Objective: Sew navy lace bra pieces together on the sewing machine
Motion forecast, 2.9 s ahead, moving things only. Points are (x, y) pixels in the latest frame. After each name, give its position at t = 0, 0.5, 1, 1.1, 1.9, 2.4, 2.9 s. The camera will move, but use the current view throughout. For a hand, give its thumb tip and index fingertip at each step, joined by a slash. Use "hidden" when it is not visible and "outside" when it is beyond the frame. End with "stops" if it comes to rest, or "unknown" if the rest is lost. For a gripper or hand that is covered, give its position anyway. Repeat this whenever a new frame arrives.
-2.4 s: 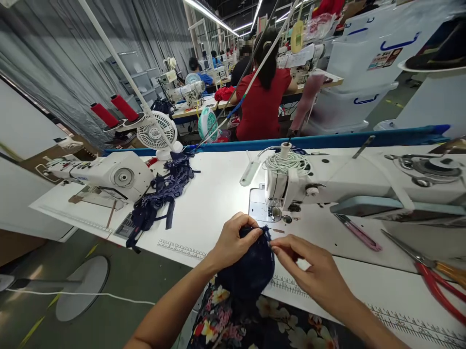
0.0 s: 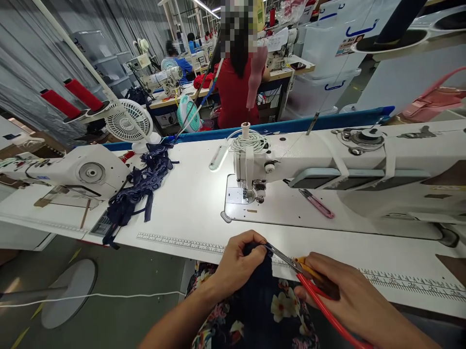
navy lace bra cups: (256, 289) (255, 283) (255, 262) (253, 261) (249, 265) (249, 255) (250, 262)
scissors with red and orange handles: (306, 275) (331, 260) (368, 237) stops
left hand: (264, 246)/(266, 252) (261, 241)/(261, 247) (249, 229)/(242, 237) (253, 234)/(247, 243) (238, 238)/(236, 248) (244, 233)/(245, 234) (252, 236)/(253, 238)

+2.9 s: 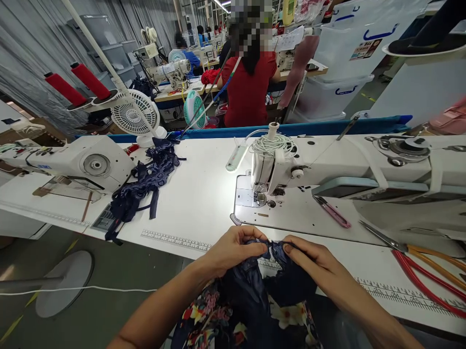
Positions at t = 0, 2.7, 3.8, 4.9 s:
navy lace bra cups: (268, 271) (192, 163) stops
long navy lace bra band: hidden (275, 205) (255, 222) (258, 224)
left hand: (274, 246)/(271, 246) (180, 182)/(187, 178) (243, 221)/(248, 222) (249, 231)/(258, 230)
right hand: (283, 245)/(285, 260) (352, 231)/(341, 215) (355, 253)/(339, 229) (262, 224)/(267, 228)

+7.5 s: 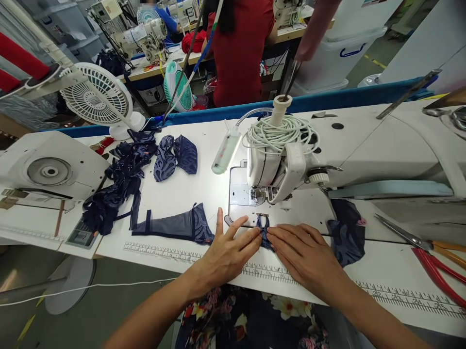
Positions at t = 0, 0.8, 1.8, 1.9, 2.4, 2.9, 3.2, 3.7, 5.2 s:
long navy lace bra band: (264, 231) (264, 231) (277, 244) (281, 246) (293, 271) (287, 266) (289, 265) (296, 267) (287, 266)
left hand: (246, 244)/(262, 238) (250, 241)/(261, 235) (278, 244)/(270, 253) (283, 247)/(273, 255) (309, 283)/(282, 267) (277, 259)/(276, 265) (275, 258)/(276, 268) (278, 265)/(282, 272) (289, 249)/(285, 258)
right hand: (280, 244)/(265, 236) (279, 243)/(265, 238) (285, 247)/(280, 226) (288, 251)/(282, 230) (291, 271)/(280, 238) (286, 262)/(283, 253) (293, 269)/(292, 265) (298, 264)/(292, 256) unknown

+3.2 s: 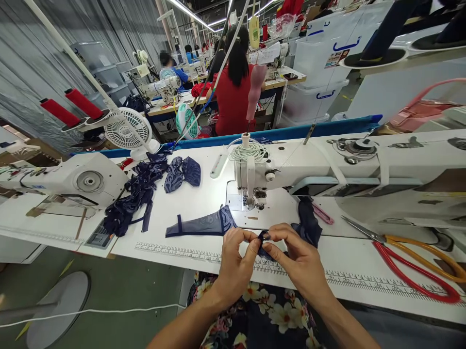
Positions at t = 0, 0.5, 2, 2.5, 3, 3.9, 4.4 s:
long navy lace bra band: (265, 242) (270, 244) (264, 243) (266, 242) (265, 247) (263, 258) (269, 251)
scissors with red and orange handles: (389, 246) (389, 246) hidden (320, 263) (314, 265) (372, 259) (413, 255)
left hand: (255, 238)/(257, 247) (258, 245)/(261, 250) (264, 231)/(263, 239) (273, 232)/(269, 239) (272, 236)/(267, 243) (261, 249)/(263, 250) (269, 242)/(271, 243)

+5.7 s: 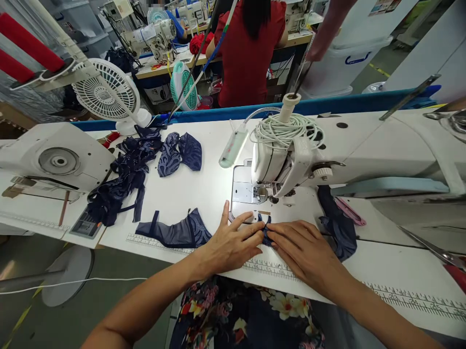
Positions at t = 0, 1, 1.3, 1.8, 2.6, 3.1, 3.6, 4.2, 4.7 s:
long navy lace bra band: (267, 231) (266, 224) (266, 225) (266, 230) (267, 225) (264, 228) (258, 246) (318, 232) (319, 229)
left hand: (261, 250)/(262, 237) (262, 250)/(265, 234) (262, 248)/(264, 233) (261, 251)/(263, 234) (262, 249)/(264, 234) (259, 250)/(262, 236) (229, 231)/(229, 216) (253, 215)/(257, 201) (250, 224)/(251, 205)
right hand: (278, 242)/(265, 235) (280, 241)/(267, 232) (278, 240)/(266, 233) (278, 241)/(265, 233) (278, 242)/(265, 234) (281, 242)/(267, 236) (263, 231)/(259, 231) (276, 218)/(268, 214) (264, 234)/(259, 235)

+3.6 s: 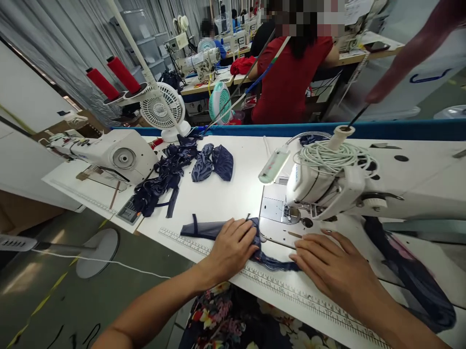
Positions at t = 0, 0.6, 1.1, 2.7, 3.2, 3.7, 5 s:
navy lace bra cups: (213, 162) (213, 162) (213, 162) (209, 156) (195, 139) (203, 161) (220, 201)
long navy lace bra band: (291, 266) (366, 268) (368, 263) (323, 244) (345, 271) stops
left hand: (256, 245)/(257, 230) (283, 235)/(289, 221) (280, 243)/(282, 224) (206, 139)/(208, 143) (144, 120)/(143, 129) (128, 165)/(132, 163) (242, 236)/(229, 209)
right hand: (295, 253)/(290, 252) (311, 242)/(302, 236) (296, 256)/(290, 257) (301, 259)/(290, 259) (264, 242)/(257, 225) (223, 168)/(228, 166) (244, 215)/(230, 209)

